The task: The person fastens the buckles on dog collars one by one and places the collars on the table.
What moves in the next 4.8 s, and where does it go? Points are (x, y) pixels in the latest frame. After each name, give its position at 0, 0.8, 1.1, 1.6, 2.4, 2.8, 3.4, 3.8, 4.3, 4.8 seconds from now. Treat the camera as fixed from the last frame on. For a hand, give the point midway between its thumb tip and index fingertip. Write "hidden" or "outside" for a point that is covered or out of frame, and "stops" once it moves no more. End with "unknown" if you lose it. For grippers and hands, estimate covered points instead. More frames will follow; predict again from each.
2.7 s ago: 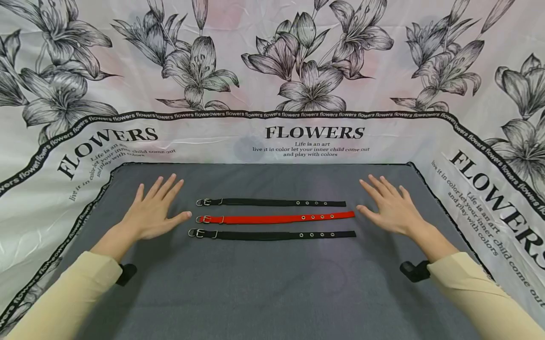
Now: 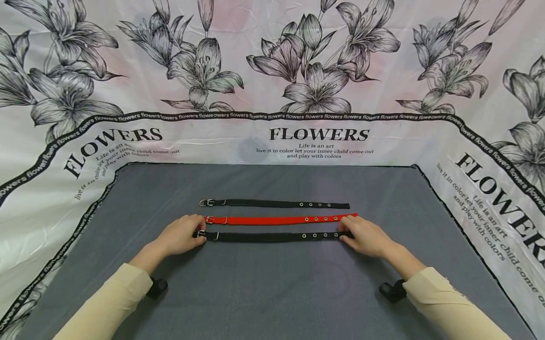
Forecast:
black dog collar with metal buckle: (275, 237) (275, 224) (273, 218) (273, 207) (273, 209) (273, 217) (272, 227) (273, 243) stops
left hand: (210, 235) (207, 225) (205, 221) (206, 207) (211, 204) (215, 202) (228, 199) (234, 199) (246, 199) (257, 197)
right hand: (344, 235) (346, 223) (346, 220) (345, 206) (338, 199) (334, 197) (323, 195) (317, 196) (306, 195) (296, 198)

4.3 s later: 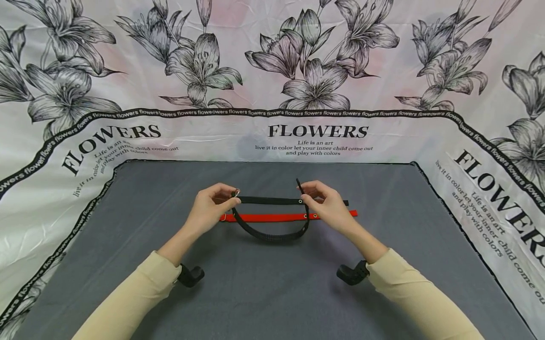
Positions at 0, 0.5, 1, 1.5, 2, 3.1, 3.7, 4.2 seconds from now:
left hand: (244, 196) (256, 194) (268, 197) (276, 203) (276, 198) (274, 196) (267, 189) (272, 193)
right hand: (305, 192) (295, 195) (284, 202) (283, 204) (284, 202) (284, 204) (284, 200) (279, 195)

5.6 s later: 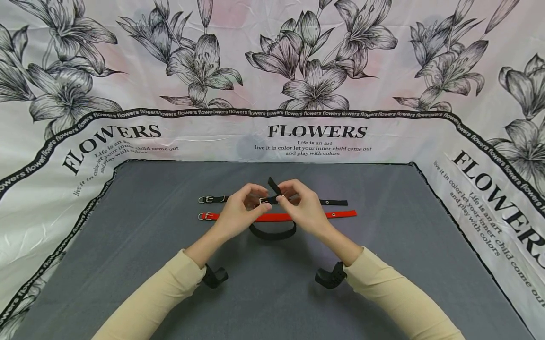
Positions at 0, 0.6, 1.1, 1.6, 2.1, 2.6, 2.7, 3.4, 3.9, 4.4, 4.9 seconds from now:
black dog collar with metal buckle: (272, 236) (266, 237) (263, 235) (259, 233) (258, 231) (256, 234) (256, 236) (259, 239) (260, 237) stops
left hand: (273, 199) (272, 197) (271, 195) (272, 197) (273, 199) (272, 201) (272, 200) (266, 194) (256, 184) stops
right hand: (281, 194) (284, 191) (283, 189) (282, 197) (282, 204) (279, 205) (278, 204) (276, 201) (278, 201) (277, 195) (273, 198)

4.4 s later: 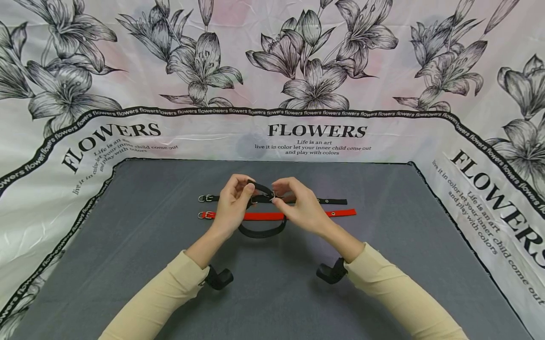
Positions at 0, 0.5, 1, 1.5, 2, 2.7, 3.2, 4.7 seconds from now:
black dog collar with metal buckle: (260, 234) (259, 233) (259, 233) (258, 234) (257, 232) (256, 233) (259, 226) (256, 223)
left hand: (259, 184) (261, 182) (268, 188) (274, 196) (275, 195) (276, 197) (274, 194) (271, 191)

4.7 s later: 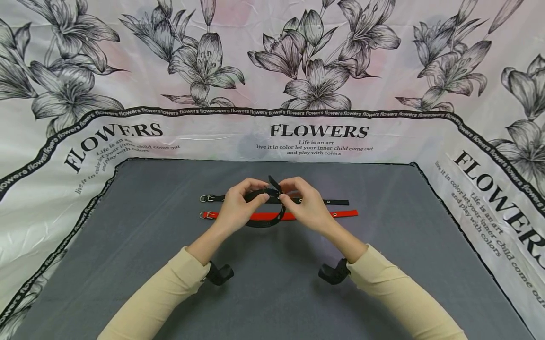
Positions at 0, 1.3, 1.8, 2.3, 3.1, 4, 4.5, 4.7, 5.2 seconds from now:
black dog collar with metal buckle: (258, 224) (260, 227) (260, 229) (262, 228) (266, 230) (263, 224) (261, 227) (260, 230) (252, 233)
left hand: (273, 191) (280, 196) (282, 197) (279, 197) (281, 196) (270, 186) (265, 187) (260, 192) (243, 201)
right hand: (284, 191) (288, 199) (289, 202) (287, 197) (286, 202) (287, 203) (286, 204) (287, 204) (278, 206)

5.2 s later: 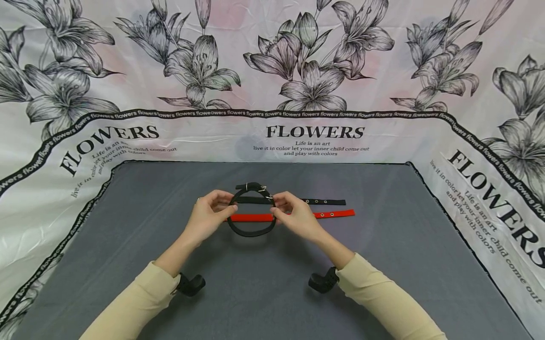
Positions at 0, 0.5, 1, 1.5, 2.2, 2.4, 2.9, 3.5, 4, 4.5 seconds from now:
black dog collar with metal buckle: (250, 234) (232, 240) (213, 248) (196, 257) (188, 264) stops
left hand: (240, 202) (223, 207) (205, 212) (190, 221) (182, 231) (182, 233) (180, 233) (187, 217) (203, 204) (219, 199)
right hand: (275, 206) (257, 209) (238, 216) (223, 224) (214, 231) (214, 232) (215, 230) (227, 217) (247, 209) (270, 206)

